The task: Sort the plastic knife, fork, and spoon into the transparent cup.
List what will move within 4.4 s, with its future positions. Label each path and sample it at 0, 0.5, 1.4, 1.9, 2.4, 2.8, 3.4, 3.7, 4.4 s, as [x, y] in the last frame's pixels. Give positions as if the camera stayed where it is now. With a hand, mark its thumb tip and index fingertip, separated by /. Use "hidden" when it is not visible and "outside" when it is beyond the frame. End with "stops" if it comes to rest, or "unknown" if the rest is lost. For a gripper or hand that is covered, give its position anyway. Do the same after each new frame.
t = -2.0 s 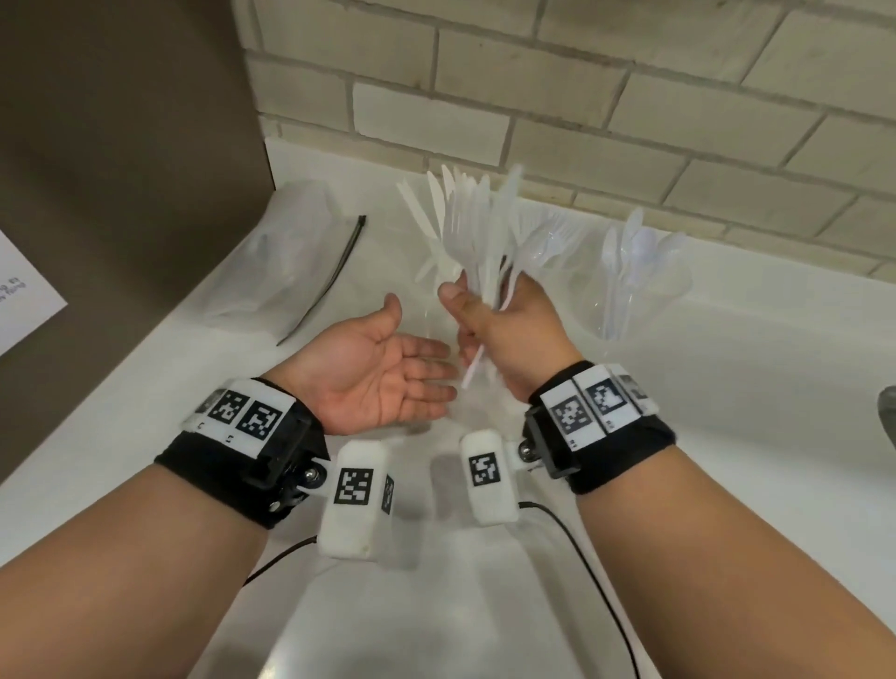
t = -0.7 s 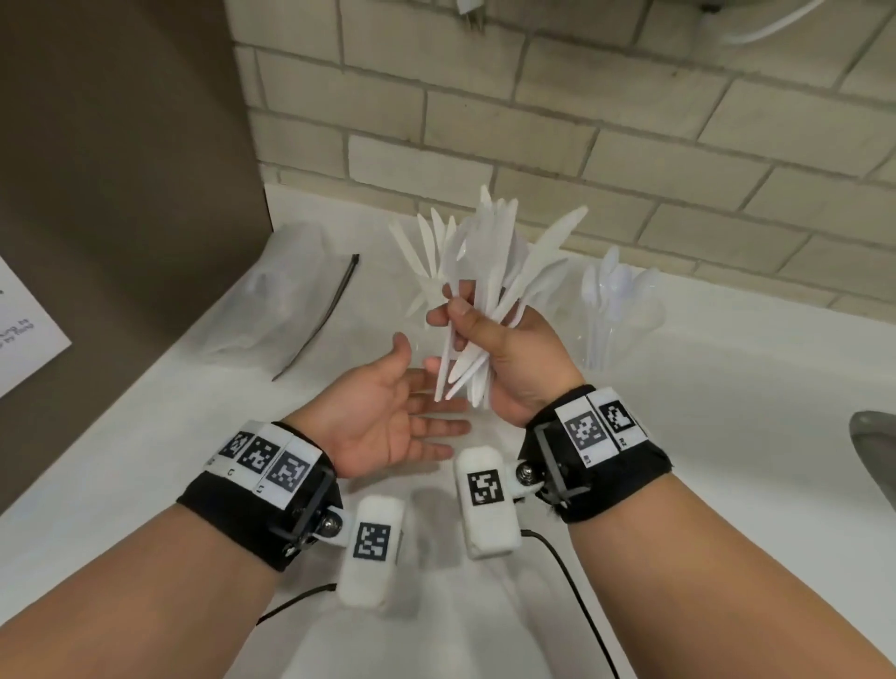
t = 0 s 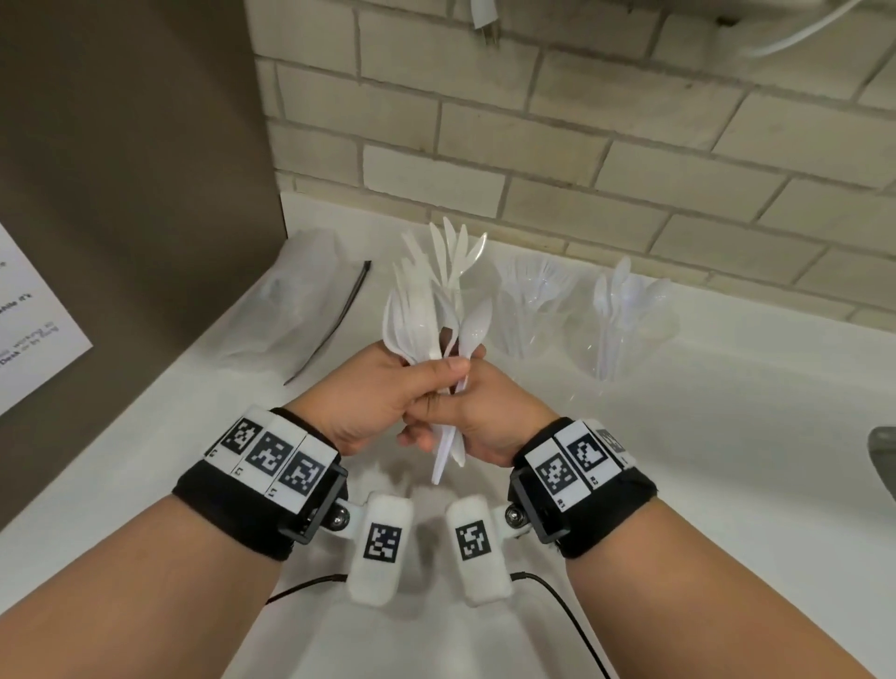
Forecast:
bunch of white plastic cutlery: [433, 357] [372, 319] [417, 374] [416, 374] [409, 366] [415, 356] [401, 358] [349, 344] [374, 355]
few white plastic knives: hidden hidden [531, 243] [489, 302] [533, 252] [481, 321] [570, 207] [516, 166] [443, 250]
left hand: [464, 361]/[478, 356] [409, 310]/[441, 334] [443, 380]/[426, 426] [445, 374]/[444, 402] [429, 367]/[420, 397] [432, 363]/[428, 375] [415, 373]/[401, 402] [371, 351]/[366, 387] [394, 337]/[411, 361]
right hand: [393, 406]/[385, 386] [412, 386]/[424, 369] [614, 138]/[573, 161] [438, 290]/[438, 290] [518, 191]/[511, 214] [426, 295]/[438, 319] [603, 138]/[588, 139] [498, 151]/[493, 150] [464, 196]/[467, 181]

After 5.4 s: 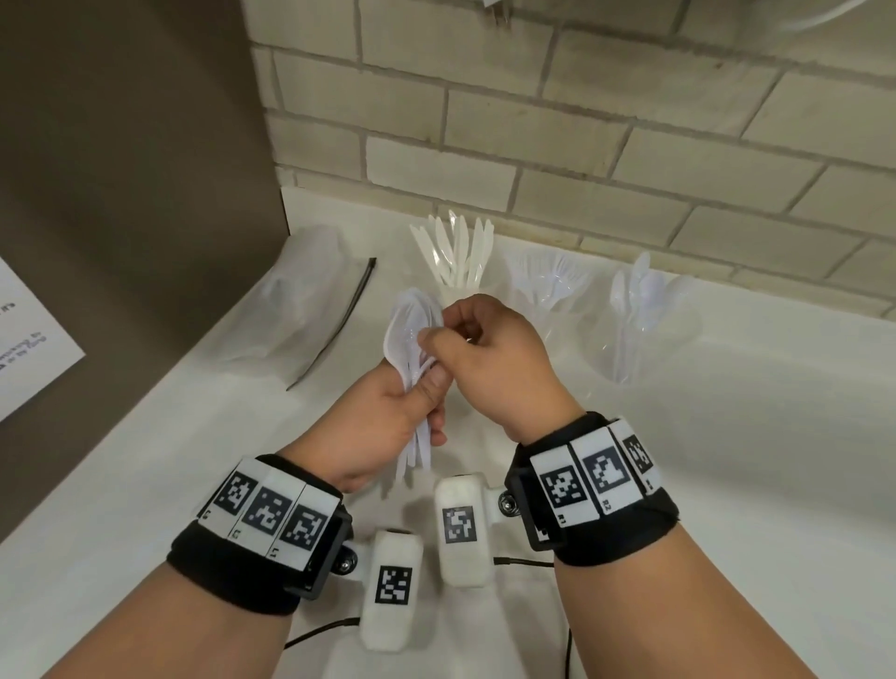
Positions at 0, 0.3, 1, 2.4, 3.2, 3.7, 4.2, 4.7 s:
bunch of white plastic cutlery: [414, 375] [417, 372] [409, 359] [443, 346] [414, 340] [428, 339] [472, 355] [536, 391]
few white plastic forks: hidden hidden [470, 338] [526, 304] [587, 226] hidden hidden hidden
left hand: [446, 365]/[457, 384] [438, 351]/[455, 392] [431, 340]/[448, 381] [468, 382]/[451, 389] [439, 372]/[429, 382] [454, 373]/[441, 383] [487, 350]/[511, 375] [509, 393]/[511, 380]
right hand: [425, 326]/[436, 321] [439, 308]/[451, 330] [500, 268]/[498, 284] [561, 247]/[562, 264] [560, 205]/[578, 203] [575, 230]/[565, 229] [501, 301]/[517, 255] [558, 336]/[563, 331]

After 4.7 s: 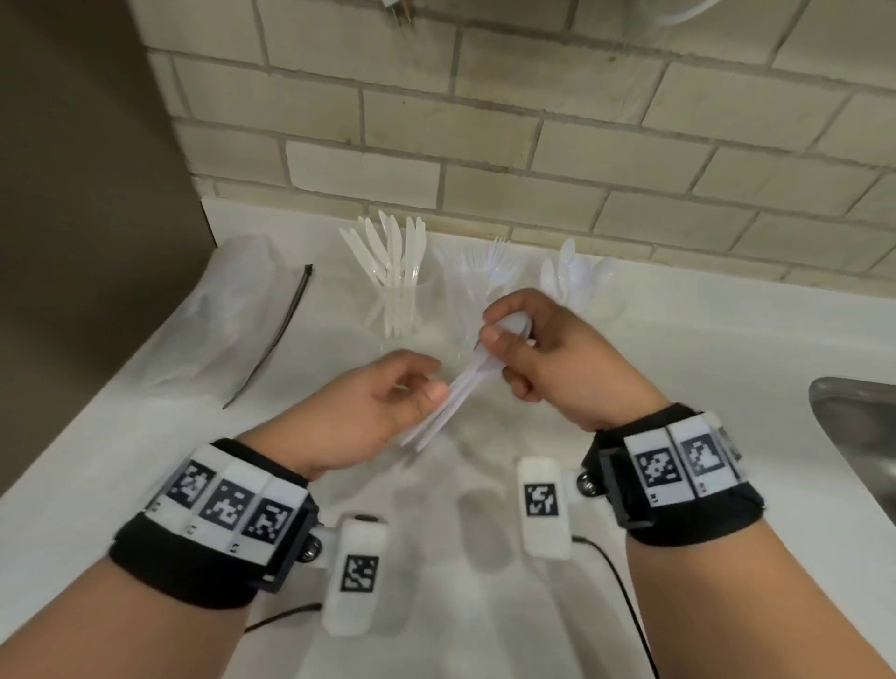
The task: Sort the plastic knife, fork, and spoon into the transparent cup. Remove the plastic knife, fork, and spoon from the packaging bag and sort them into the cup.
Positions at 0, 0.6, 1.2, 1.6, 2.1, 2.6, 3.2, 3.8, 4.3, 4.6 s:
bunch of white plastic cutlery: [466, 381] [569, 275] hidden hidden hidden hidden hidden hidden hidden hidden
translucent bag with black zipper: [220, 322] [234, 307] [291, 348] [316, 426] [365, 408] [345, 388] [327, 406] [317, 363] [310, 357] [309, 366]
left hand: [440, 385]/[445, 372] [295, 390]/[262, 382] [318, 440]/[328, 428] [238, 382]/[259, 377] [393, 330]/[412, 309] [238, 388]/[240, 381] [337, 364]/[322, 376] [291, 354]/[285, 351] [270, 328]/[301, 335] [259, 336]/[312, 333]
right hand: [482, 325]/[486, 320] [567, 268]/[589, 263] [395, 381]/[365, 334] [412, 375]/[418, 379] [411, 333]/[414, 330] [507, 270]/[495, 266] [309, 315]/[354, 362] [357, 314]/[353, 301] [355, 346]/[336, 249] [376, 345]/[354, 299]

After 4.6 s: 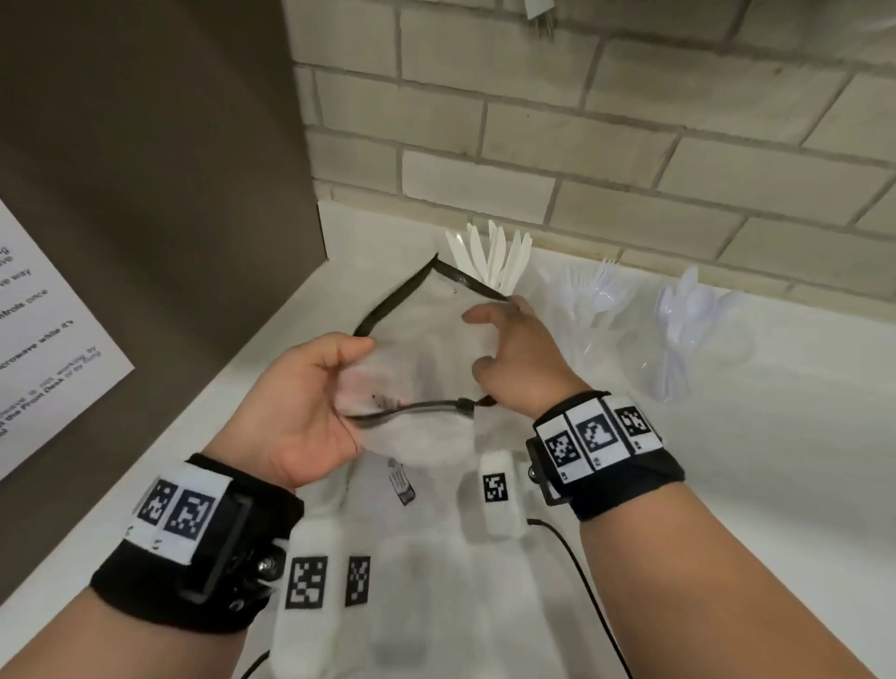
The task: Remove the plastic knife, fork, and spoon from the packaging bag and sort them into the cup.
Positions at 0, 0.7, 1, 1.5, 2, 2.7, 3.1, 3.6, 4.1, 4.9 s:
translucent bag with black zipper: [417, 378] [399, 402] [398, 400] [388, 402] [393, 430] [396, 432] [384, 429] [381, 426] [380, 424] [373, 432]
bunch of white plastic cutlery: hidden hidden hidden hidden hidden [397, 434] [381, 441] [365, 434] [370, 425] [360, 439]
left hand: [379, 346]/[423, 346] [330, 391]/[359, 349] [373, 374]/[355, 356] [389, 443]/[356, 357] [369, 445]/[355, 463] [333, 444]/[361, 389] [373, 478]/[358, 381] [369, 484]/[361, 371] [361, 487]/[360, 377] [354, 479]/[348, 379]
right hand: [479, 362]/[461, 313] [444, 393]/[392, 347] [434, 427]/[417, 328] [423, 447]/[402, 385] [409, 405]/[393, 379] [449, 475]/[431, 404] [401, 467]/[395, 422] [369, 466]/[378, 426] [372, 449]/[378, 411] [388, 465]/[398, 455]

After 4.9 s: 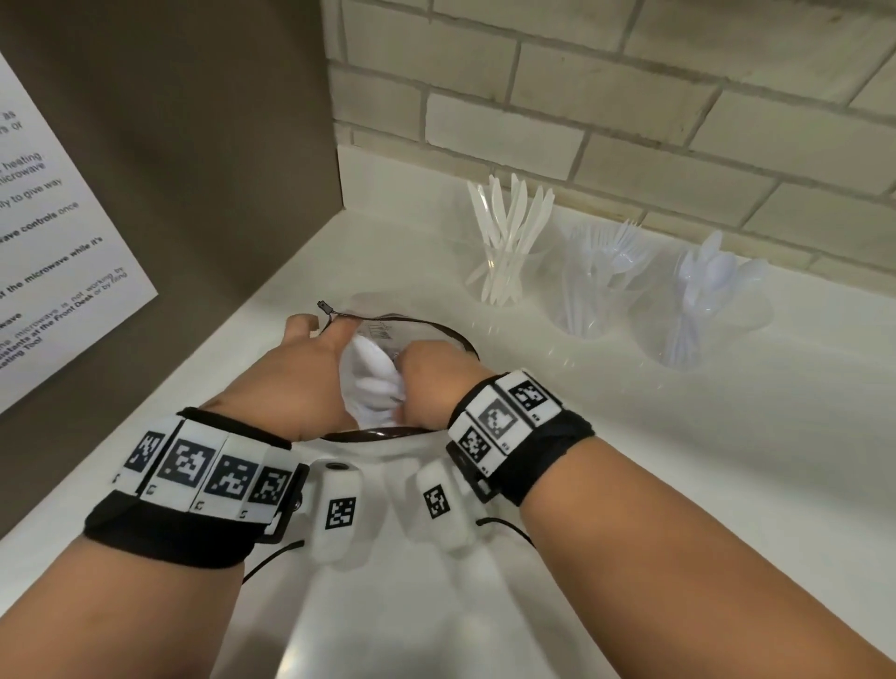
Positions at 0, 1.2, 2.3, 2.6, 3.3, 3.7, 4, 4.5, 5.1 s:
translucent bag with black zipper: [389, 370] [268, 320] stops
bunch of white plastic cutlery: [375, 378] [550, 194] [431, 273] [428, 254] [432, 300] [437, 303] [440, 311] [440, 314] [429, 315]
few white plastic knives: hidden hidden hidden hidden hidden [475, 228] [582, 146] [496, 213] [621, 72]
left hand: [368, 414]/[365, 321] [367, 237]/[360, 203] [492, 261]/[507, 277] [487, 267]/[492, 284] [471, 331]/[491, 298] [483, 336]/[480, 305] [477, 335]/[479, 312] [482, 342]/[478, 321] [473, 316]/[461, 328]
right hand: [400, 405]/[411, 395] [501, 190]/[499, 203] [395, 369]/[391, 347] [403, 378]/[421, 375] [432, 263]/[439, 244] [479, 207]/[483, 228] [596, 106]/[578, 123] [446, 226]/[447, 239] [610, 42]/[607, 34]

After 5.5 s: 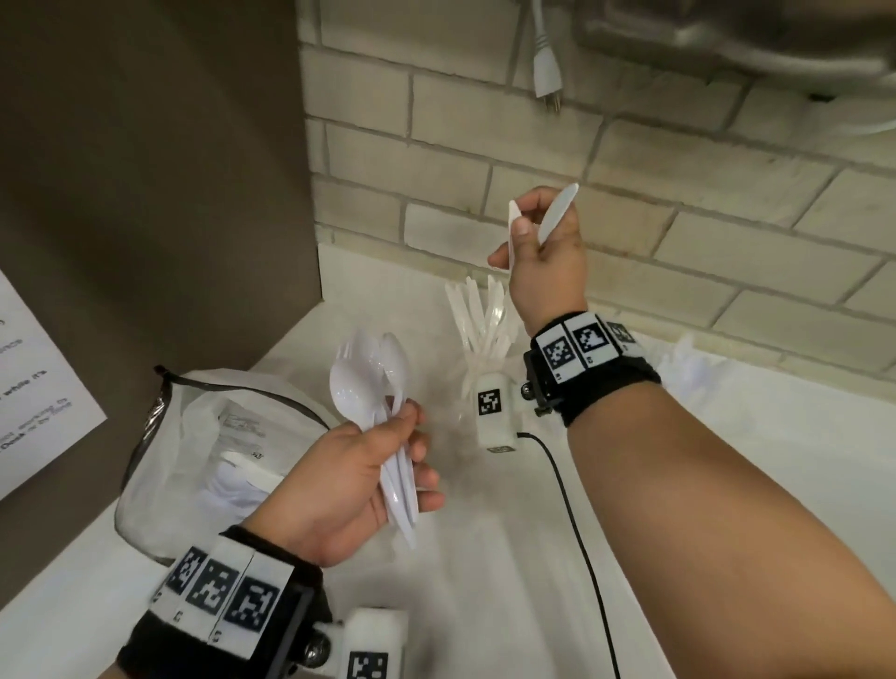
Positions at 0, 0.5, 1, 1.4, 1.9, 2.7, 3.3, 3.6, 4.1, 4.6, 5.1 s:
bunch of white plastic cutlery: [384, 424] [385, 421] [409, 388] [422, 377] [432, 376] [426, 374] [444, 384] [454, 389] [497, 422] [510, 433] [620, 409]
few white plastic knives: [532, 241] [481, 315] hidden hidden hidden hidden hidden hidden hidden hidden hidden
few white plastic forks: hidden hidden hidden hidden [462, 347] [523, 295] [626, 317] [585, 371] hidden hidden hidden
left hand: [421, 408]/[428, 423] [422, 409]/[430, 422] [428, 409]/[403, 410] [432, 410]/[407, 394] [432, 411]/[412, 398] [458, 400]/[432, 400] [479, 389]/[460, 412] [490, 401]/[464, 425] [524, 413]/[519, 461] [537, 450]/[543, 439] [547, 475]/[531, 417]
right hand: [525, 220]/[517, 205] [505, 277]/[516, 253] [425, 339]/[448, 354] [423, 332]/[456, 364] [485, 300]/[486, 321] [589, 249]/[559, 251] [646, 293]/[637, 297] [644, 311]/[635, 304] [492, 386]/[497, 304] [508, 389]/[505, 361] [636, 361]/[664, 338]

